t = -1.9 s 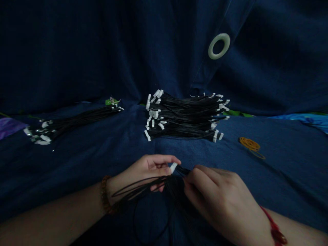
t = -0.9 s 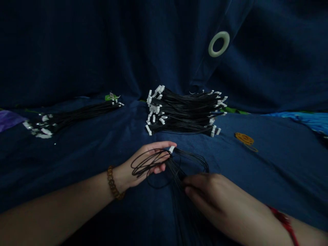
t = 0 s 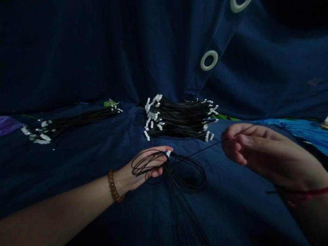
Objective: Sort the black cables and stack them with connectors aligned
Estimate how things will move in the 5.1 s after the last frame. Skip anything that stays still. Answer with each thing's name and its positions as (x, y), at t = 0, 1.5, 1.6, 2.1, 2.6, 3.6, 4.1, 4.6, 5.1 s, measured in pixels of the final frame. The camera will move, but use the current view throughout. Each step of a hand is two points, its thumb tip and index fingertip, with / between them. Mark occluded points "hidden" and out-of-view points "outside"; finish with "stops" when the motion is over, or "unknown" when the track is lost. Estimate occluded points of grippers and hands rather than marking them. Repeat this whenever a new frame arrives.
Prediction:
looped black cable bundle with white connector: (168, 162) (171, 171) (171, 171) (171, 173) (167, 164) (166, 161) (166, 161) stops
left hand: (166, 160)/(171, 150) (172, 164)/(177, 158) (172, 165)/(177, 158) (175, 167)/(178, 160) (170, 161)/(173, 153) stops
right hand: (234, 138)/(227, 139) (188, 177)/(190, 189) (188, 177)/(190, 189) (188, 176)/(190, 185) (198, 168)/(194, 167) (175, 177)/(175, 187) (176, 176)/(176, 184) (174, 186)/(172, 184) (175, 185)/(173, 187)

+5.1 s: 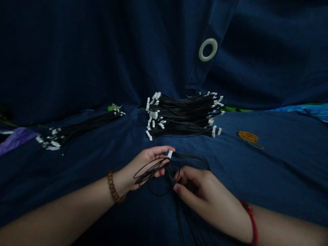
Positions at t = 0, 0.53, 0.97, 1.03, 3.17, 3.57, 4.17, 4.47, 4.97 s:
left hand: (172, 161)/(174, 151) (176, 167)/(180, 156) (175, 165)/(178, 163) (176, 166)/(179, 164) unknown
right hand: (179, 185)/(177, 187) (182, 165)/(170, 159) (181, 165)/(175, 164) (180, 165)/(175, 164) (180, 198)/(176, 198) (181, 194)/(183, 205) (176, 173)/(178, 184) (194, 168)/(188, 170) (236, 117)/(225, 115)

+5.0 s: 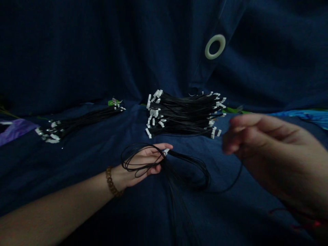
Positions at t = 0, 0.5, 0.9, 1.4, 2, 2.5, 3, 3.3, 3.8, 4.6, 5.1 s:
looped black cable bundle with white connector: (165, 160) (168, 163) (169, 164) (171, 167) (166, 160) (168, 162) (166, 158) (165, 159) (167, 160) (167, 162) (168, 165)
left hand: (165, 160)/(171, 148) (169, 164)/(174, 151) (171, 164)/(176, 151) (176, 165)/(181, 155) (168, 160)/(173, 147) (170, 162)/(175, 150) (167, 158)/(170, 147) (167, 159)/(170, 147) (169, 162)/(172, 148) (168, 164)/(173, 149) (171, 159)/(176, 152)
right hand: (238, 126)/(227, 122) (186, 172)/(187, 177) (185, 172)/(183, 174) (183, 170)/(181, 172) (180, 176)/(180, 191) (179, 171)/(177, 181) (240, 109)/(234, 112) (196, 159)/(197, 166) (194, 170)/(192, 178) (193, 172)/(195, 181) (193, 172)/(191, 177)

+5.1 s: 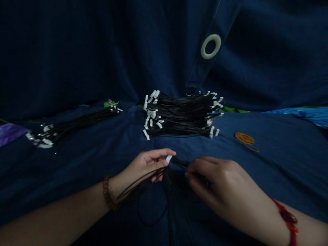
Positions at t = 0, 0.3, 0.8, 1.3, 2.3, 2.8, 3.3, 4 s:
looped black cable bundle with white connector: (167, 167) (164, 160) (166, 164) (166, 164) (163, 161) (165, 166) (166, 168) (168, 170)
left hand: (170, 161)/(174, 154) (164, 159)/(168, 148) (169, 159)/(172, 150) (170, 158)/(173, 150) (164, 160)/(168, 148) (166, 163)/(172, 153) (169, 161)/(175, 154) (172, 167)/(177, 156)
right hand: (192, 174)/(190, 180) (202, 191)/(200, 198) (175, 180)/(174, 193) (181, 176)/(176, 182) (219, 130)/(213, 128) (191, 175)/(187, 180) (191, 177)/(193, 184) (191, 184)/(189, 188)

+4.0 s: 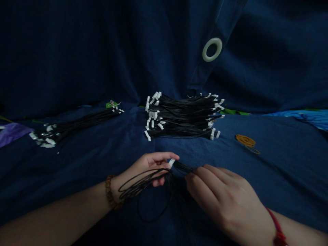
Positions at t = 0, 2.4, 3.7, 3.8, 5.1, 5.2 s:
looped black cable bundle with white connector: (169, 171) (171, 170) (176, 181) stops
left hand: (174, 168)/(179, 158) (173, 170)/(177, 157) (180, 175)/(184, 166) stops

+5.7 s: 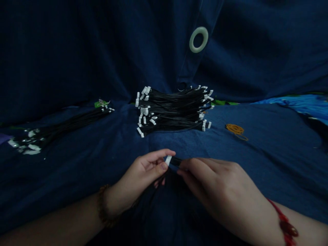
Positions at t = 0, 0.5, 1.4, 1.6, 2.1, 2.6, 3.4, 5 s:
looped black cable bundle with white connector: (167, 170) (156, 155) (161, 163) (159, 159) (161, 166) (158, 168) stops
left hand: (169, 164)/(173, 153) (158, 156)/(160, 142) (163, 156)/(167, 147) (162, 159)/(164, 145) (163, 160)/(167, 148) (159, 176)/(162, 148) (156, 170)/(162, 148) (158, 169)/(161, 146)
right hand: (188, 174)/(187, 177) (192, 188)/(191, 201) (176, 184)/(170, 189) (177, 193)/(164, 194) (176, 191)/(167, 190) (172, 205)/(161, 202) (171, 213)/(156, 205) unknown

